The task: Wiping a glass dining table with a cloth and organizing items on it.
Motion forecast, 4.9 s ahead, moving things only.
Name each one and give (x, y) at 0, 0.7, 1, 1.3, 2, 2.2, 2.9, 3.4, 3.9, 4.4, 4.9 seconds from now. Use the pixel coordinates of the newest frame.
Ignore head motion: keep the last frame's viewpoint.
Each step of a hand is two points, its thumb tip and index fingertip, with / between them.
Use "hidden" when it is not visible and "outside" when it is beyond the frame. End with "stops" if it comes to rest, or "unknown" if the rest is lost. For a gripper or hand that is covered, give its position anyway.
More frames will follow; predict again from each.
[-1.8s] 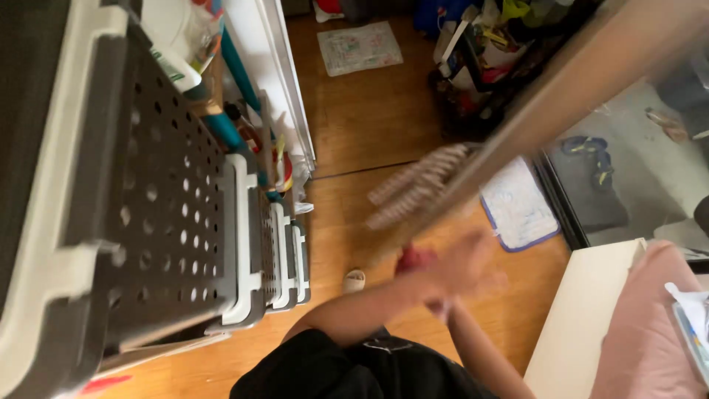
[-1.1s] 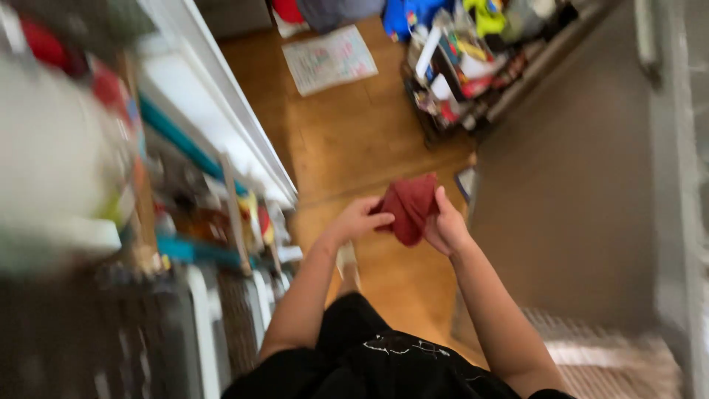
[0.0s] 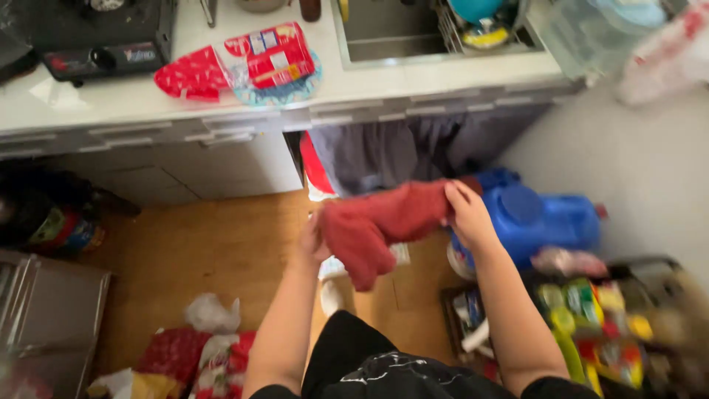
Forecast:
dark red cloth: (379, 224) (337, 36) (329, 10) (317, 16) (319, 19) (334, 17) (392, 37) (400, 58) (407, 84) (394, 66) (396, 77)
left hand: (351, 246)/(361, 240) (344, 31)/(350, 27) outside (309, 1)/outside outside outside (396, 28)/(397, 34) (392, 55)/(405, 51) (397, 69)/(405, 72) (401, 74)/(409, 77) (396, 50)/(400, 57)
right hand: (448, 188)/(437, 193) outside outside outside/(295, 3) (298, 7)/(299, 16) (332, 8)/(325, 15) (402, 28)/(399, 28) (384, 59)/(388, 61) (389, 51)/(391, 53) (386, 51)/(391, 49) (394, 48)/(389, 53)

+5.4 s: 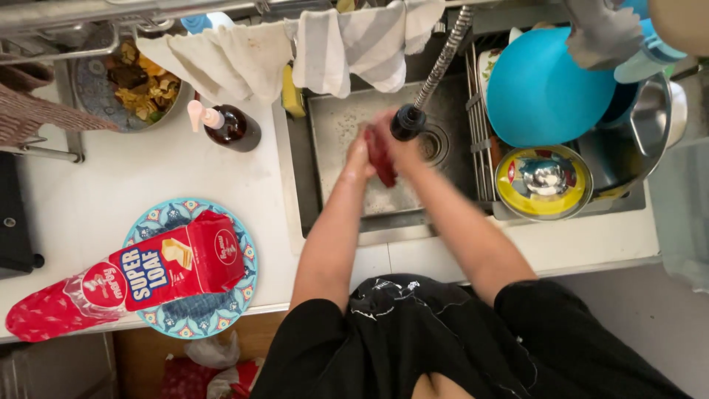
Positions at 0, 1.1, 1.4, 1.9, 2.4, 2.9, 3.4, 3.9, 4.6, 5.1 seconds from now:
dark red cloth: (379, 154) (390, 144) (368, 145) (384, 162) (381, 161) (382, 161) (403, 163) (389, 159) (398, 186) (398, 155)
left hand: (369, 124)/(385, 131) (372, 109)/(385, 110) (342, 128)/(355, 121) (389, 134)/(401, 137) (398, 136)/(400, 128) (373, 130)/(388, 130) (384, 132)/(396, 135) (371, 114)/(389, 128) (396, 135)/(404, 142) (402, 119)/(412, 120)
right hand: (384, 124)/(388, 119) (409, 118)/(394, 117) (393, 139)/(392, 136) (381, 138)/(385, 140) (398, 128)/(391, 129) (408, 110)/(400, 113) (380, 135)/(383, 134) (391, 116)/(389, 127) (399, 121)/(403, 121) (407, 122)/(385, 135)

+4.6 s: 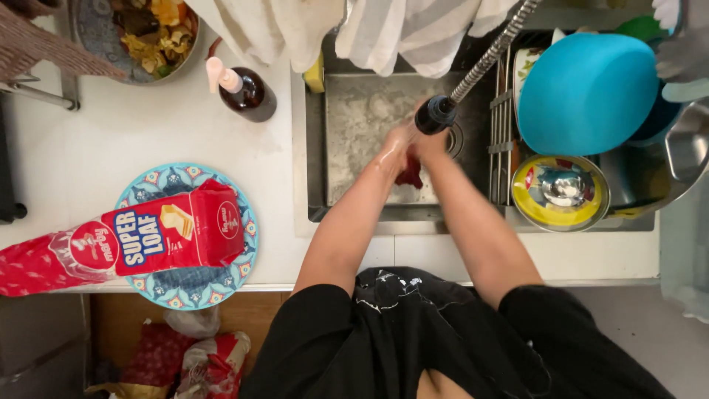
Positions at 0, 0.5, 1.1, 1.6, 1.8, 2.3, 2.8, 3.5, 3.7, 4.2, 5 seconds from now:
dark red cloth: (410, 170) (417, 137) (437, 143) (415, 153) (405, 149) (432, 146) (416, 158) (374, 122) (367, 124) (403, 147) (396, 137)
left hand: (414, 118)/(422, 126) (427, 101)/(436, 103) (413, 124)/(422, 126) (410, 117)/(421, 125) (401, 110)/(408, 117) (426, 134)/(422, 126) (416, 128)/(413, 117) (366, 136)/(335, 110) (368, 149)/(347, 113) (416, 177)/(405, 121) (414, 102)/(411, 119)
right hand: (421, 103)/(425, 104) (431, 105)/(407, 116) (398, 127)/(404, 131) (418, 109)/(422, 110) (409, 124)/(416, 121) (414, 57)/(421, 37) (415, 56)/(440, 14) (388, 126)/(379, 105) (384, 130)/(371, 106) (395, 141)/(377, 150) (368, 162)/(373, 151)

